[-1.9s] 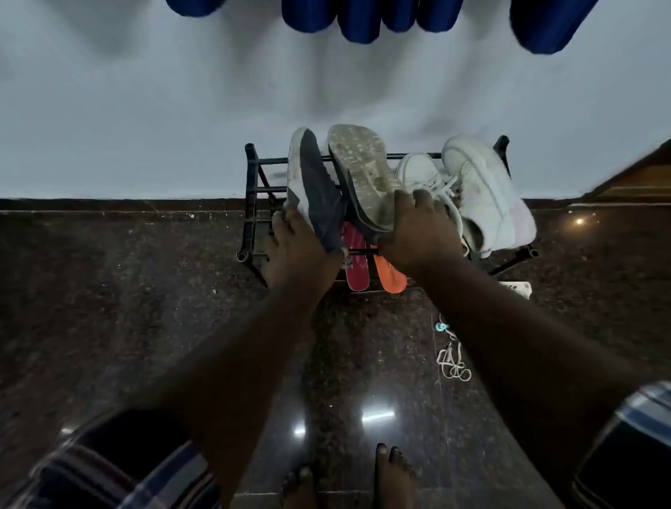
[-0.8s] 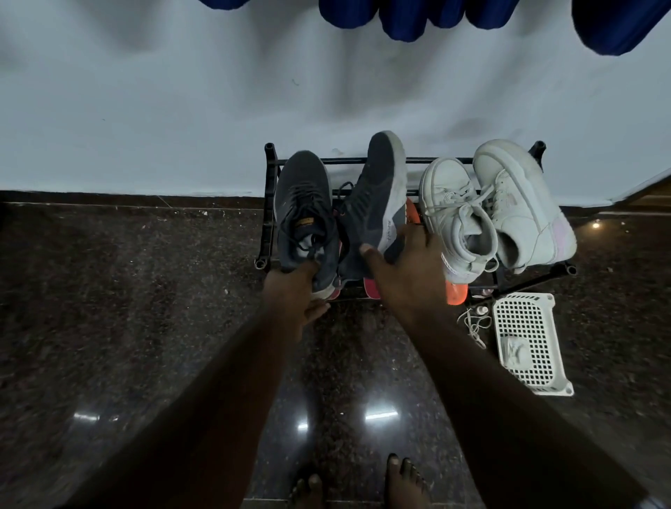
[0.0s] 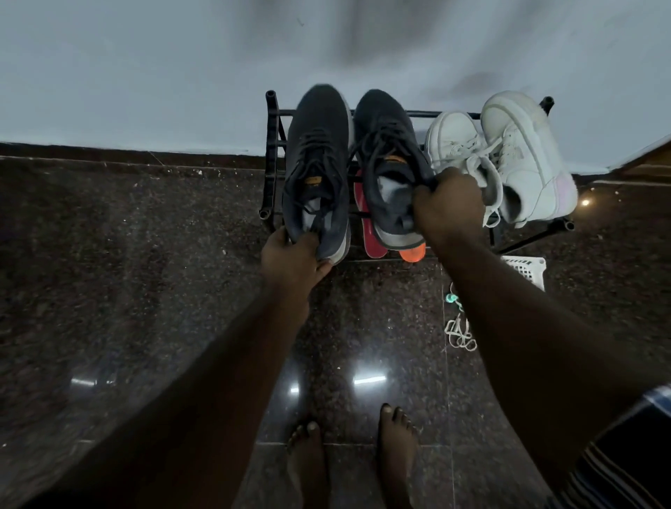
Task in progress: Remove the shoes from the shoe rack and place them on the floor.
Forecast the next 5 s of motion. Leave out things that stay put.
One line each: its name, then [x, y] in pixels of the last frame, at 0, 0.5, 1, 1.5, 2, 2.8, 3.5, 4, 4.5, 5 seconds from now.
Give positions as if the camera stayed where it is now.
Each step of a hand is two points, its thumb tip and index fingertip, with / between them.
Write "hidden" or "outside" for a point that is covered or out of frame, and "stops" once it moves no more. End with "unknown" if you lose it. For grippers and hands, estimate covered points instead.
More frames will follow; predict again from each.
dark grey sneaker: [318, 170] [321, 313] [318, 346] [332, 322] [331, 320] [298, 316] stops
dark grey sneaker: [390, 168] [381, 325] [358, 351] [368, 324] [368, 323] [335, 320] [331, 314] stops
white sneaker: [462, 157] [462, 157] [462, 157] [462, 157] [462, 157] [462, 157] [462, 157] [481, 170] [473, 168] [462, 245]
white sneaker: [527, 160] [527, 160] [527, 160] [527, 160] [527, 160] [527, 160] [527, 160] [536, 153] [532, 148] [509, 254]
left hand: [314, 238]/[313, 223] [309, 400]/[301, 373] [325, 394]/[320, 385] [337, 367]/[337, 360] [336, 373]/[327, 350] [304, 372]/[298, 354] [403, 328]/[391, 305] [497, 186]/[470, 212] [480, 199]/[478, 208] [472, 294]/[463, 294]
right hand: [427, 186]/[438, 187] [400, 387]/[403, 375] [376, 388]/[373, 390] [384, 363]/[381, 363] [380, 361]/[386, 347] [333, 369]/[343, 344] [412, 332]/[425, 297] [536, 211]/[550, 194] [553, 179]/[574, 173] [535, 291]/[541, 296]

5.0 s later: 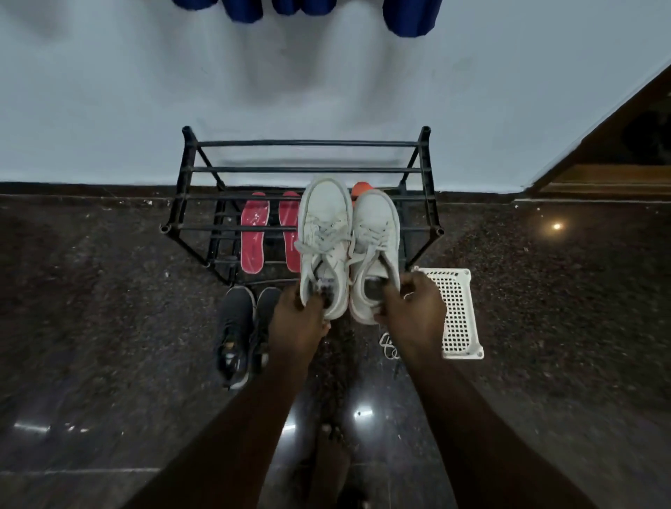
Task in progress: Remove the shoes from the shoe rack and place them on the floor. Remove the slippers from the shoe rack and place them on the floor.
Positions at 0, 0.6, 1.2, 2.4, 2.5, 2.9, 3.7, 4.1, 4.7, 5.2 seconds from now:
white sneaker: [324, 246] [308, 348] [308, 335] stops
white sneaker: [374, 254] [338, 351] [332, 347] [330, 383] stops
pink slipper insole: [254, 232] [254, 232] [254, 232] [254, 232] [254, 232] [252, 235] [280, 321] [285, 394] [291, 424] [293, 417]
pink slipper insole: [289, 230] [289, 230] [289, 230] [289, 230] [289, 230] [294, 236] [297, 336] [306, 416] [307, 452] [308, 453]
left hand: [324, 286]/[322, 288] [306, 382]/[304, 383] [307, 361]/[302, 364] [300, 380]/[296, 369] [296, 350]/[293, 341] [269, 283]/[259, 269] [284, 369]/[285, 361] [290, 446]/[292, 441] [295, 470]/[294, 465] [281, 444]/[274, 430]
right hand: [382, 282]/[391, 287] [348, 375]/[349, 376] [335, 361]/[345, 369] [310, 380]/[315, 361] [305, 351]/[307, 340] [286, 288]/[293, 267] [299, 367]/[299, 361] [306, 444]/[303, 443] [313, 467]/[312, 476] [323, 440]/[325, 434]

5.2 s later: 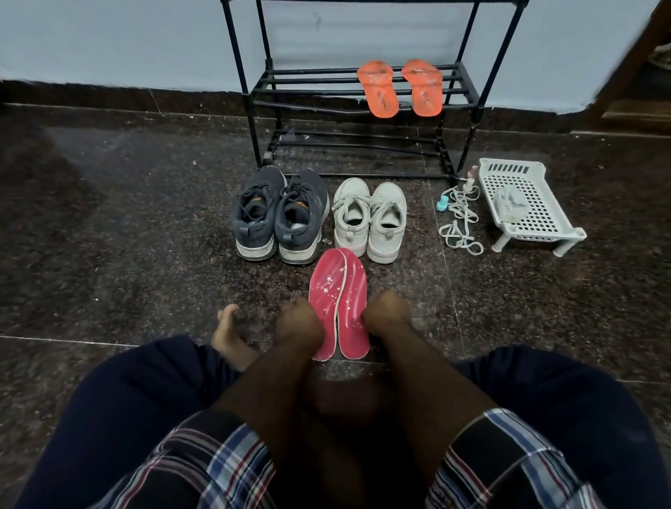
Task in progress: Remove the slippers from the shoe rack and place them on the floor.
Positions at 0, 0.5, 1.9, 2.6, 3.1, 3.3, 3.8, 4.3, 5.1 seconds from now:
orange slipper insole: [379, 88] [379, 88] [399, 208] [394, 299] [395, 299] [399, 305] [396, 308] [401, 307] [403, 323]
orange slipper insole: [424, 87] [424, 87] [429, 222] [426, 299] [428, 303] [428, 304] [428, 308] [434, 306] [448, 324]
left hand: [310, 318]/[301, 306] [307, 318]/[290, 305] [399, 243]/[404, 237] [377, 345]/[385, 336] [376, 346]/[372, 346] [380, 353]/[372, 352] [375, 325]/[377, 320] [385, 301]/[387, 292] [383, 316]/[387, 296]
right hand: [371, 312]/[373, 311] [375, 310]/[378, 311] [428, 247]/[432, 239] [445, 346]/[435, 342] [440, 339]/[440, 341] unknown

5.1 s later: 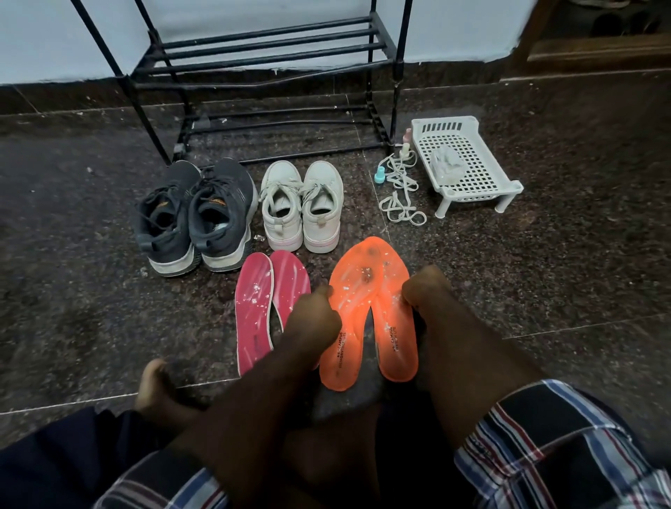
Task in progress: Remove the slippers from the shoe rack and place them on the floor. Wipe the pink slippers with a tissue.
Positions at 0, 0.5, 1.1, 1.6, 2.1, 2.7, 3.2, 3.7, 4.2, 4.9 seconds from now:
pink slipper insole: [254, 311] [253, 305] [247, 318] [243, 316] [243, 316] [243, 316] [243, 316] [243, 316] [243, 316] [242, 327]
pink slipper insole: [290, 289] [290, 289] [290, 289] [285, 311] [287, 305] stops
orange slipper insole: [347, 317] [337, 281] stops
orange slipper insole: [392, 311] [384, 308] [381, 307] [385, 308] [383, 297] stops
white plastic basket tray: [463, 162] [463, 162] [463, 162] [463, 162] [463, 162] [467, 186] [475, 235] [484, 238] [479, 242] [479, 242]
white tissue: [448, 164] [448, 164] [448, 164] [448, 164] [448, 164] [448, 164] [448, 164] [466, 243] [464, 230] [324, 264]
left hand: [326, 313]/[331, 288] [277, 294]/[277, 275] [268, 318]/[221, 306] [310, 287]/[287, 262] [402, 254]/[391, 232] [403, 255]/[393, 229] [440, 296]/[443, 276] [463, 304]/[461, 289] [434, 253]/[436, 247] [229, 285]/[231, 277]
right hand: [412, 289]/[418, 286] [368, 280]/[373, 266] [351, 285]/[356, 272] [382, 259]/[384, 248] [443, 219]/[446, 204] [443, 238]/[446, 238] [468, 304]/[484, 300] [474, 240]/[474, 226] [467, 237]/[458, 218] [325, 265]/[326, 260]

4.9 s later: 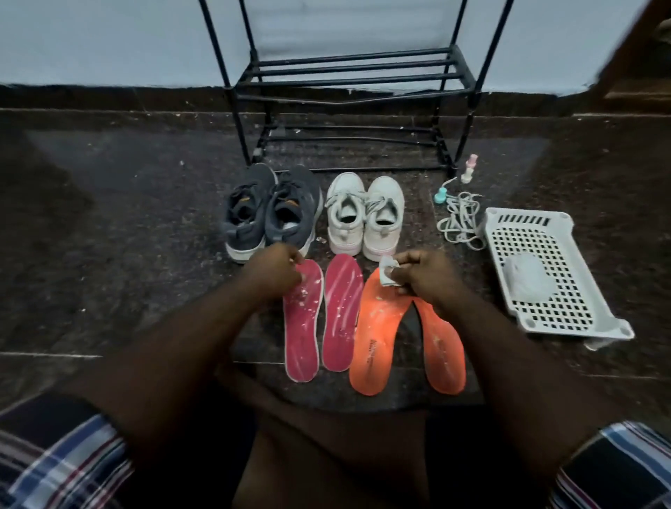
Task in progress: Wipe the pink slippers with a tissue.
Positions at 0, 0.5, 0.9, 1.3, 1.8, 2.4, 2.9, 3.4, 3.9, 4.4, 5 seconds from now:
pink slipper insole: [302, 319] [316, 323] [317, 322] [307, 322] [323, 327] [323, 329] stops
pink slipper insole: [341, 312] [341, 312] [341, 312] [350, 314] [369, 324] stops
white tissue: [389, 271] [349, 285] [331, 297] [322, 317] [331, 279] [321, 292] [320, 288] [319, 284] [317, 280] [321, 274] [323, 285]
left hand: [299, 278]/[300, 272] [305, 327]/[295, 306] [301, 332]/[284, 303] [285, 317]/[279, 312] [307, 332]/[298, 309] [310, 330]/[311, 289] [312, 329]/[310, 290] [311, 331]/[300, 293] [311, 328]/[293, 289] [313, 334]/[308, 292] [314, 335]/[317, 288]
right hand: [387, 273]/[388, 268] [362, 292]/[359, 289] [347, 302]/[342, 302] [343, 322]/[334, 312] [353, 283]/[341, 280] [335, 301]/[331, 294] [329, 305]/[326, 301] [334, 295]/[331, 293] [332, 280]/[327, 281] [334, 275]/[330, 271] [340, 288]/[337, 287]

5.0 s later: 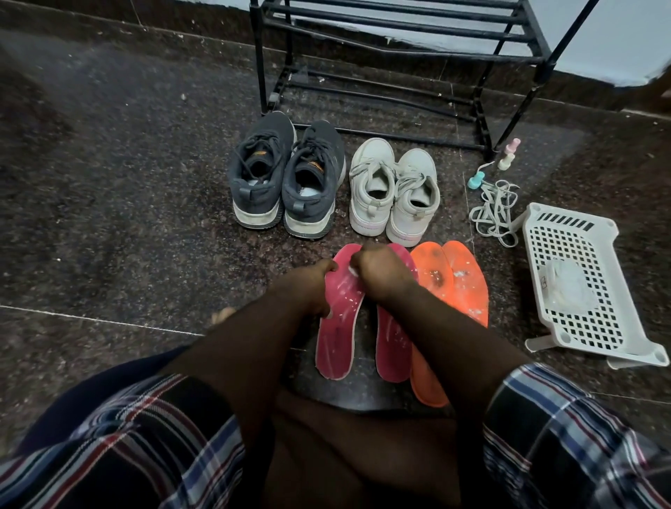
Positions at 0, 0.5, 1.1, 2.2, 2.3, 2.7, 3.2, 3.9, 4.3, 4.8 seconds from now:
white tissue: [353, 270] [351, 259] [349, 245] [348, 265] [338, 271] hidden hidden [332, 281] [353, 261] [340, 296]
left hand: [327, 319]/[333, 267] [327, 317]/[332, 266] [325, 309]/[327, 256] stops
right hand: [361, 271]/[357, 269] [360, 273]/[357, 270] [346, 245]/[355, 243] [357, 265]/[348, 259] [346, 273]/[336, 265] [353, 265]/[343, 260] [338, 270]/[333, 265] [343, 279]/[333, 278] [355, 258]/[348, 252] [352, 299]/[343, 295]

